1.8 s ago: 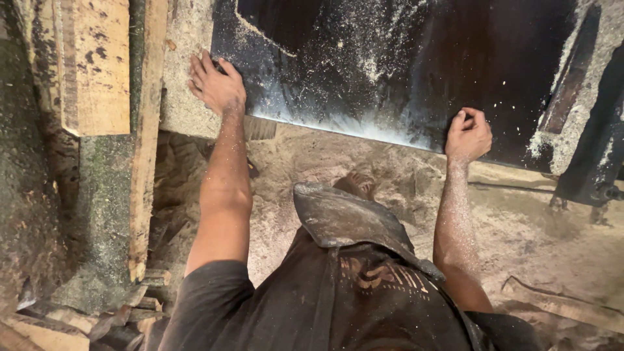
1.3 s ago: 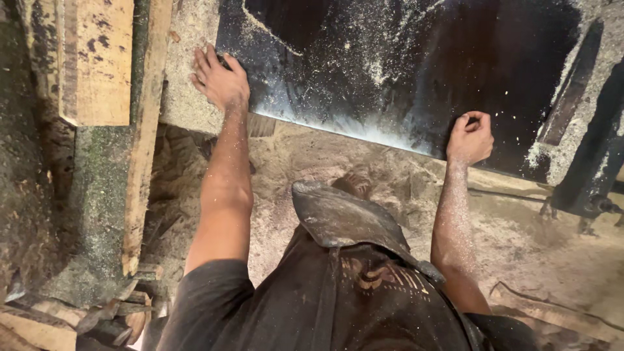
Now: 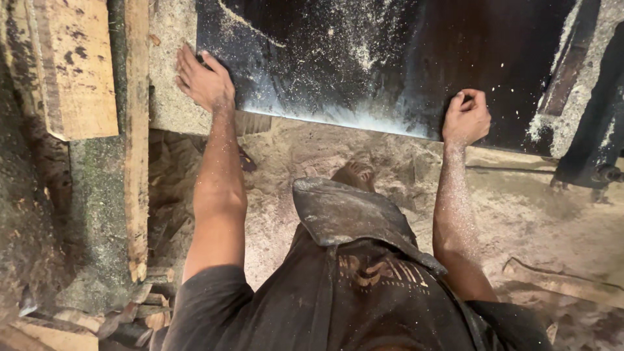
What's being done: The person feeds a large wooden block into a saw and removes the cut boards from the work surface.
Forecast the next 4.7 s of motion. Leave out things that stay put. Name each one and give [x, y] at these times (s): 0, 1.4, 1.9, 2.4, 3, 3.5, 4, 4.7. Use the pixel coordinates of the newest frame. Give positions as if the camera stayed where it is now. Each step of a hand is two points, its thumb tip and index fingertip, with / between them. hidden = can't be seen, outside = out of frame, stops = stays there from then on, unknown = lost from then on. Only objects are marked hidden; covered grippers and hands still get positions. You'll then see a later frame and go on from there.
large pale wooden block: hidden hidden outside outside outside outside outside [276, 63]
right hand: [461, 94]/[463, 96] [465, 86]/[468, 87] [456, 90]/[459, 91] [450, 84]/[453, 84] [357, 77]/[362, 60] [312, 14]/[313, 2] [265, 29]/[263, 13] [424, 129]/[432, 119]

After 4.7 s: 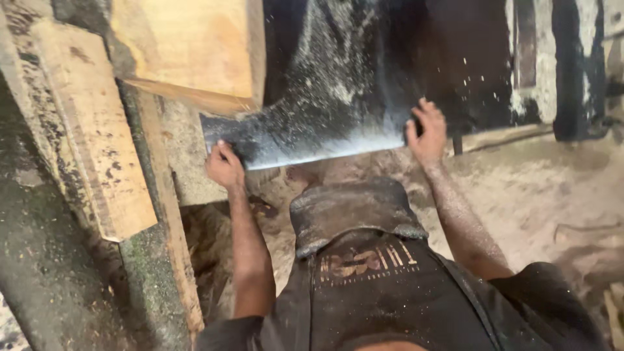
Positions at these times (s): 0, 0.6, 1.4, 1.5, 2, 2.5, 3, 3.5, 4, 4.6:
left hand: [222, 141]/[228, 146] [227, 138]/[229, 147] [225, 136]/[228, 146] [224, 136]/[227, 145] [223, 136]/[228, 147] [227, 139]/[232, 148] [228, 139]/[233, 147] [229, 139]/[234, 147] [229, 139]/[234, 148] [244, 119]/[226, 109]
right hand: [407, 122]/[411, 111] [418, 116]/[421, 110] [426, 101]/[430, 97] [424, 101]/[430, 95] [429, 96]/[434, 90] [431, 95]/[436, 89] [432, 95]/[436, 89] [432, 95]/[436, 90] [434, 96]/[437, 92] [334, 120]/[335, 112]

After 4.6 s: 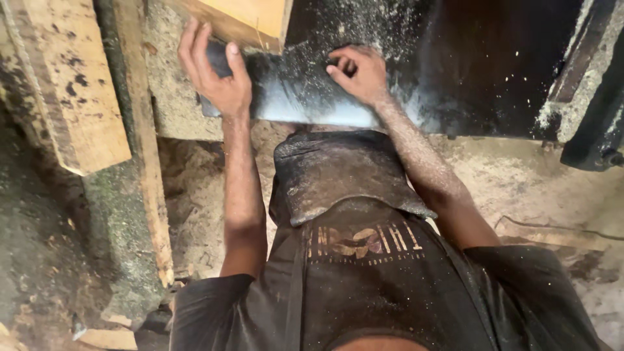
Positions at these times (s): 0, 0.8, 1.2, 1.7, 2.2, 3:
large pale wooden block: [239, 20] outside outside outside stops
left hand: [229, 46]/[206, 27] [230, 52]/[188, 31] [224, 35]/[187, 11] [222, 69]/[189, 57] [252, 126]/[261, 135] outside
right hand: [332, 69]/[334, 59] [330, 54]/[331, 52] [332, 62]/[330, 54] [373, 75]/[374, 70] [369, 71]/[370, 67] [325, 11]/outside

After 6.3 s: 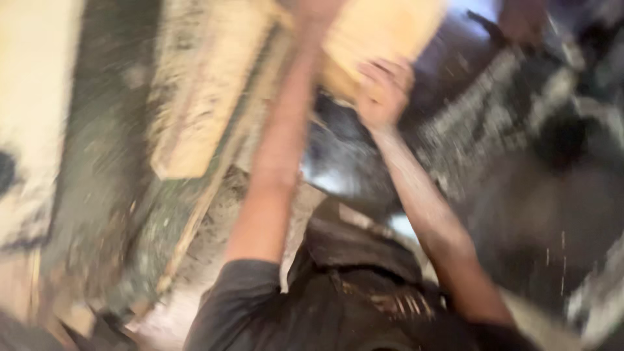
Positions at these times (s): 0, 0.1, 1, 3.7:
large pale wooden block: [380, 39] [422, 18] outside [337, 45]
right hand: [364, 77]/[364, 69] [385, 93]/[383, 85] [378, 131]/[389, 106] [471, 194]/[475, 195]

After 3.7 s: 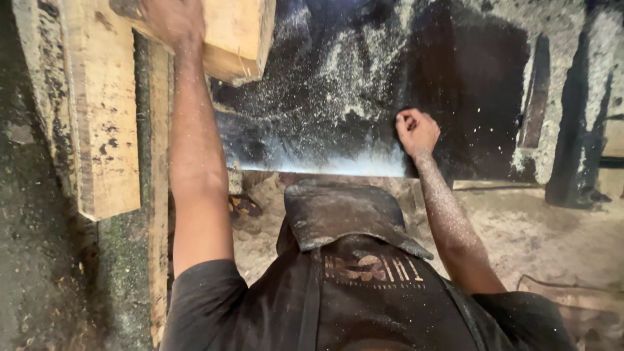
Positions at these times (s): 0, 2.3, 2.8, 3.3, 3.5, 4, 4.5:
large pale wooden block: [222, 34] hidden hidden [213, 67] stops
narrow wooden beam with dark spots: [102, 109] [102, 109] [102, 109] [102, 109] [89, 189] [101, 193] [159, 225]
right hand: [399, 117]/[402, 117] [396, 110]/[398, 107] [397, 104]/[399, 102] [389, 114]/[391, 113] [382, 118]/[383, 117] [326, 119]/[326, 113] [183, 212]/[190, 186]

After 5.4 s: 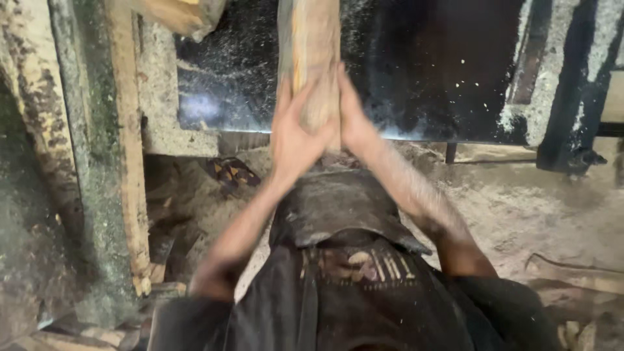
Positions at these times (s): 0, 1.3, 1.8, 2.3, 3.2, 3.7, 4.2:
left hand: [327, 120]/[310, 75] [401, 141]/[413, 114] [352, 95]/[354, 82] [324, 96]/[324, 81] [304, 78]/[302, 66] [301, 77]/[299, 65] [298, 77]/[297, 64]
right hand: [343, 63]/[314, 65] [436, 99]/[439, 94] [426, 99]/[425, 94] [416, 91]/[414, 87] [429, 92]/[429, 88] [432, 91]/[434, 84] [424, 81]/[429, 72]

